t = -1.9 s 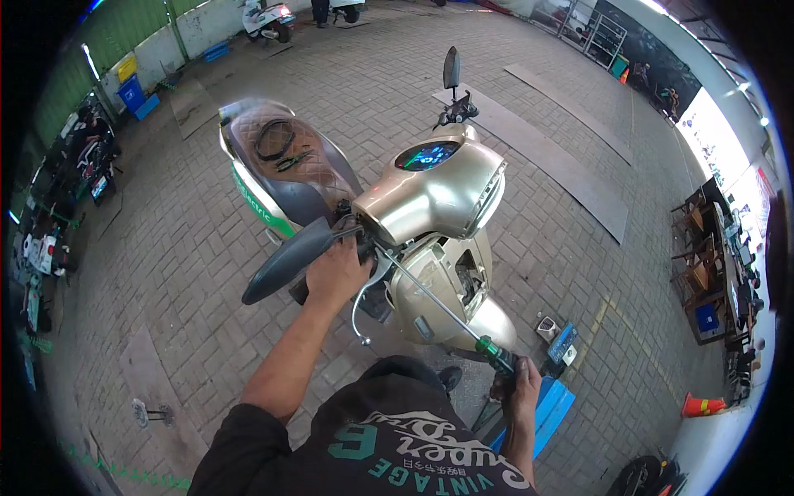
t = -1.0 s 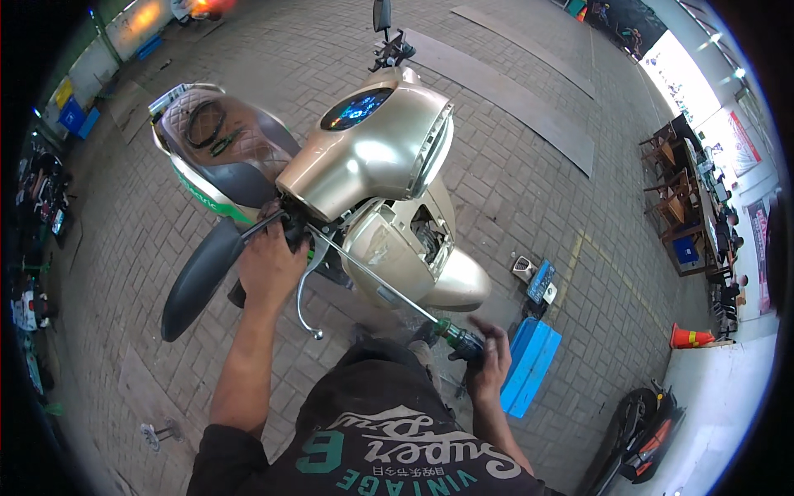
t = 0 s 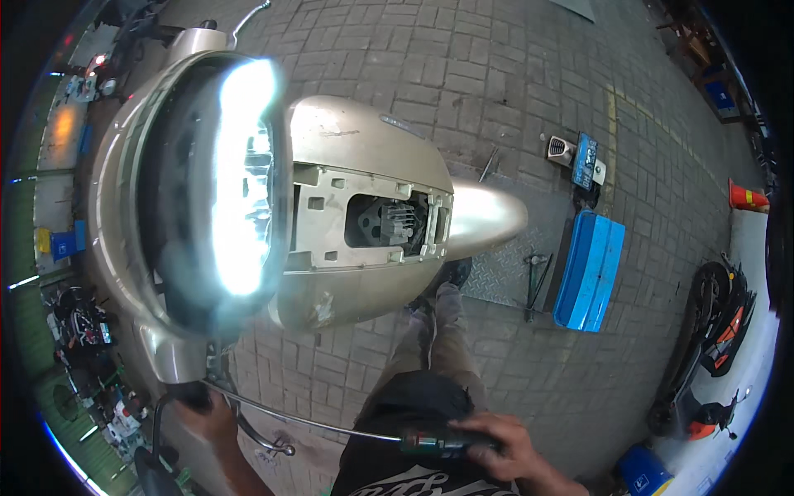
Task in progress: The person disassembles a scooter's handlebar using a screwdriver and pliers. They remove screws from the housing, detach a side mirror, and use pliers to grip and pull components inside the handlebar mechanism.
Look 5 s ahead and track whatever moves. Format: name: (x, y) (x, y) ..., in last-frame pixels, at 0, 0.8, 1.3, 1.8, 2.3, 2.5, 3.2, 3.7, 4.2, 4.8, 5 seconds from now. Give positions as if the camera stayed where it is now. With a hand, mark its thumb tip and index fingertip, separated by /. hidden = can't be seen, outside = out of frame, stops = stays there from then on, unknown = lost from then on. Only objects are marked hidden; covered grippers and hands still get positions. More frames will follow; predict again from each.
long screwdriver with green and black handle: (366, 434) (378, 436) (384, 389) (375, 393) (369, 414) (373, 428) (362, 391) (371, 420) (370, 415) (369, 415) (365, 408)
left hand: (207, 389)/(172, 386) (202, 376)/(167, 363) (228, 359)/(188, 344) (217, 374)/(165, 354) (208, 364)/(186, 347) (209, 355)/(187, 340) (211, 348)/(186, 339) (211, 347)/(184, 338) (219, 346)/(192, 335) stops
right hand: (466, 458)/(455, 423) (464, 466)/(465, 431) (502, 420)/(494, 397) (501, 423)/(504, 388) (507, 432)/(512, 405) (510, 442)/(514, 418) (478, 408)/(480, 378) (481, 444)/(486, 424) (477, 454)/(492, 417) (485, 444)/(486, 414) (492, 437)/(489, 415)

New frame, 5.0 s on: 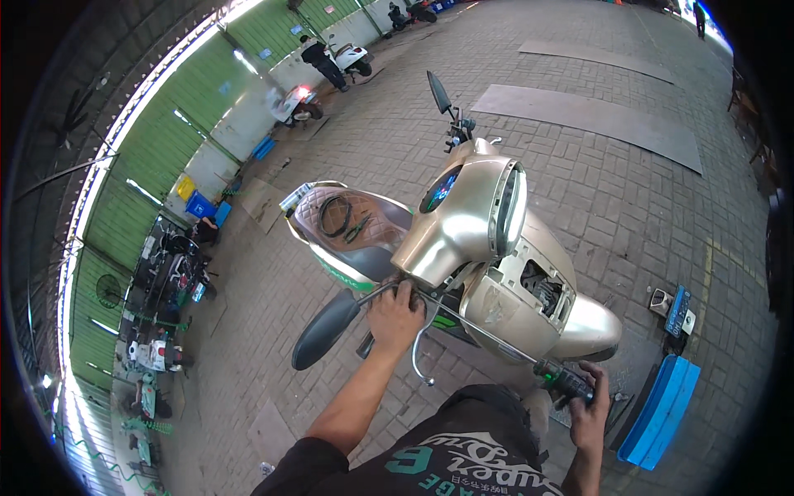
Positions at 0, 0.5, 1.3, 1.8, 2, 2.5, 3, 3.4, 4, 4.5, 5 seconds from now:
long screwdriver with green and black handle: (511, 347) (508, 350) (513, 346) (516, 350) (513, 349) (509, 354) (546, 367) (521, 361) (521, 359) (520, 354) (527, 342)
left hand: (417, 300)/(404, 283) (417, 300)/(407, 282) (418, 298)/(411, 282) (418, 299)/(409, 283) (418, 299)/(410, 282) (418, 300)/(415, 283) (396, 355)/(391, 346) (430, 345)/(437, 346) (438, 300)/(447, 301) (437, 299)/(445, 298) (445, 299)/(450, 297)
right hand: (581, 384)/(580, 376) (581, 382)/(586, 362) (582, 390)/(595, 359) (589, 389)/(593, 371) (587, 385)/(595, 365) (560, 407)/(562, 380) (588, 423)/(591, 395) (559, 403)/(560, 382) (553, 404)/(556, 383) (569, 380)/(549, 378) (557, 382)/(565, 351)

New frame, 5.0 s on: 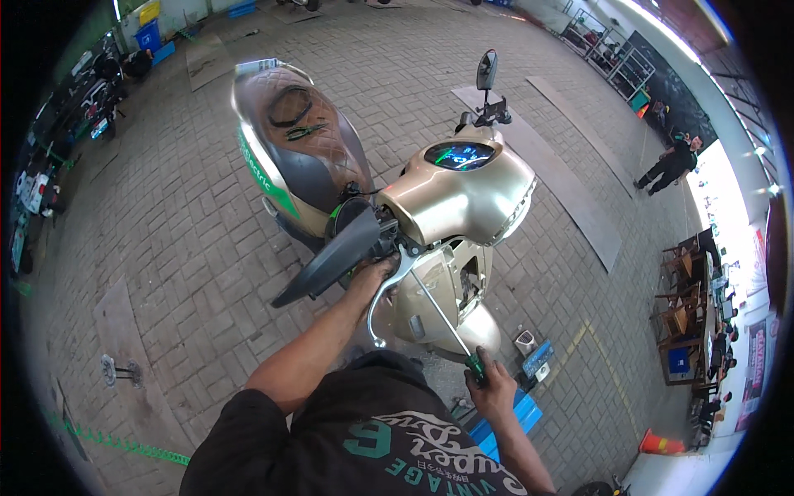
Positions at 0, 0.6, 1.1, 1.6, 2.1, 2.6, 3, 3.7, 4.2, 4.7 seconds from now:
long screwdriver with green and black handle: (450, 329) (454, 331) (453, 332) (457, 347) (445, 348) (440, 343) (450, 342) (440, 342) (449, 347) (455, 337)
left hand: (397, 254)/(400, 254) (397, 251)/(400, 252) (395, 252)/(400, 253) (388, 254)/(395, 252) (386, 254)/(395, 256) (383, 251)/(393, 253) (379, 250)/(387, 251) (378, 250)/(383, 254) (386, 254)/(391, 255) (390, 251)/(396, 251)
right hand: (468, 376)/(482, 351) (500, 370)/(491, 360) (477, 377)/(480, 359) (484, 369)/(472, 366) (476, 364)/(467, 355) (467, 367)/(450, 361) (481, 365)/(467, 357) (477, 367)/(463, 368) (478, 386)/(481, 378) (478, 383)/(487, 370)

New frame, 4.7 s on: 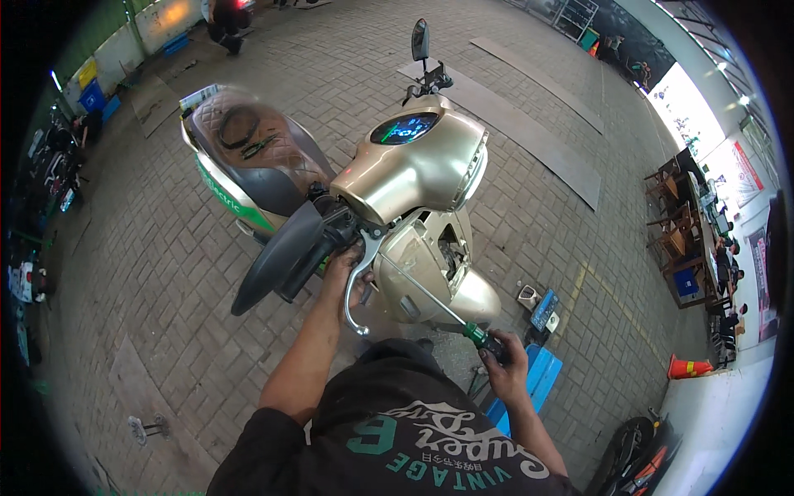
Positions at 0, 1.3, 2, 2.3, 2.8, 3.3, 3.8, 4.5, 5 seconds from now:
right hand: (481, 349)/(487, 334) (498, 345)/(480, 360) (495, 351)/(487, 346) (494, 331)/(487, 337) (506, 327)/(493, 331) (505, 336)/(495, 334) (503, 338)/(500, 331) (497, 342)/(488, 342) (515, 330)/(491, 331)

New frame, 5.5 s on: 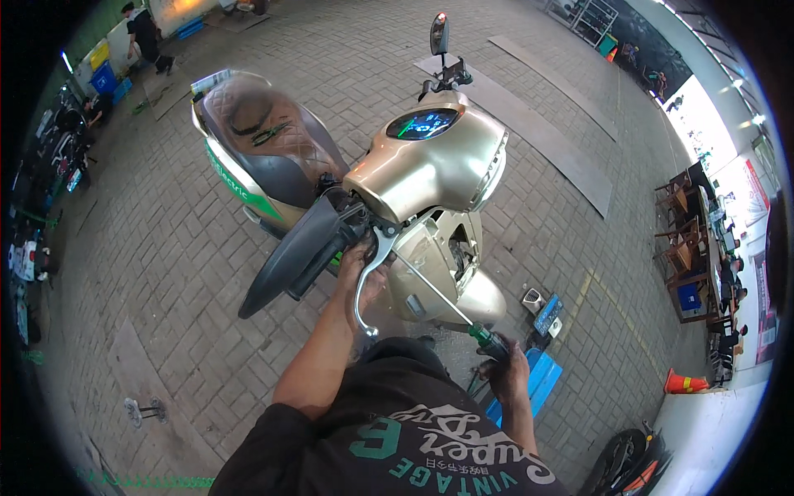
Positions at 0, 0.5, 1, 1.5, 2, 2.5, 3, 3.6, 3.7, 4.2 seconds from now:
right hand: (508, 343)/(494, 336) (508, 347)/(505, 334) (517, 343)/(509, 329) (507, 348)/(502, 334) (508, 356)/(504, 338) (503, 354)/(506, 337) (513, 350)/(514, 337) (513, 353)/(509, 344) stops

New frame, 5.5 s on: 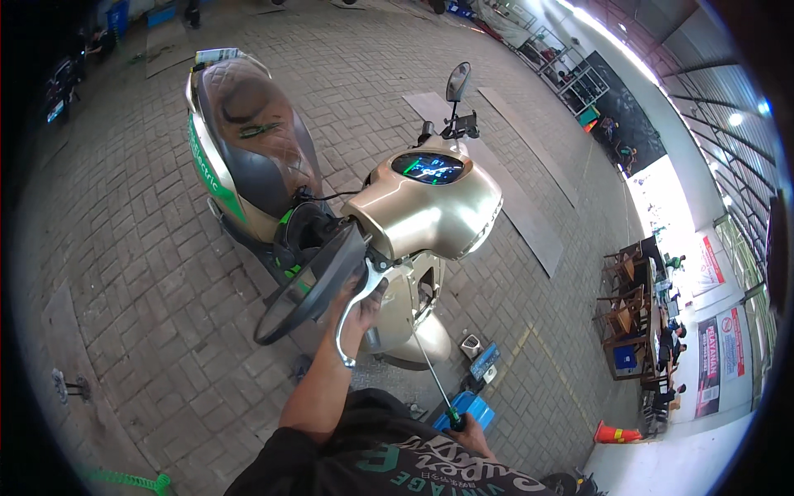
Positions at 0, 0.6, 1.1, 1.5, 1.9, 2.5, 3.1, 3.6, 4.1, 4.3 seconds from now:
long screwdriver with green and black handle: (435, 378) (449, 381) (443, 381) (445, 382) (448, 383) (447, 384) (446, 388) (440, 388) (401, 398) (427, 424)
left hand: (360, 265)/(366, 262) (359, 259)/(356, 250) (358, 254)/(356, 244) (359, 254)/(363, 251) (356, 256)/(357, 250) (356, 256)/(359, 249) (354, 255)/(361, 253) (298, 215)/(317, 230) (360, 258)/(344, 270) (362, 260)/(356, 271)
right hand: (444, 429)/(460, 422) (461, 430)/(476, 422) (459, 427)/(473, 419) (458, 427)/(472, 419) (462, 429)/(475, 421) (462, 429)/(476, 422) (460, 433)/(474, 426) (446, 436)/(458, 430) (371, 433)/(383, 436) (376, 434)/(393, 438)

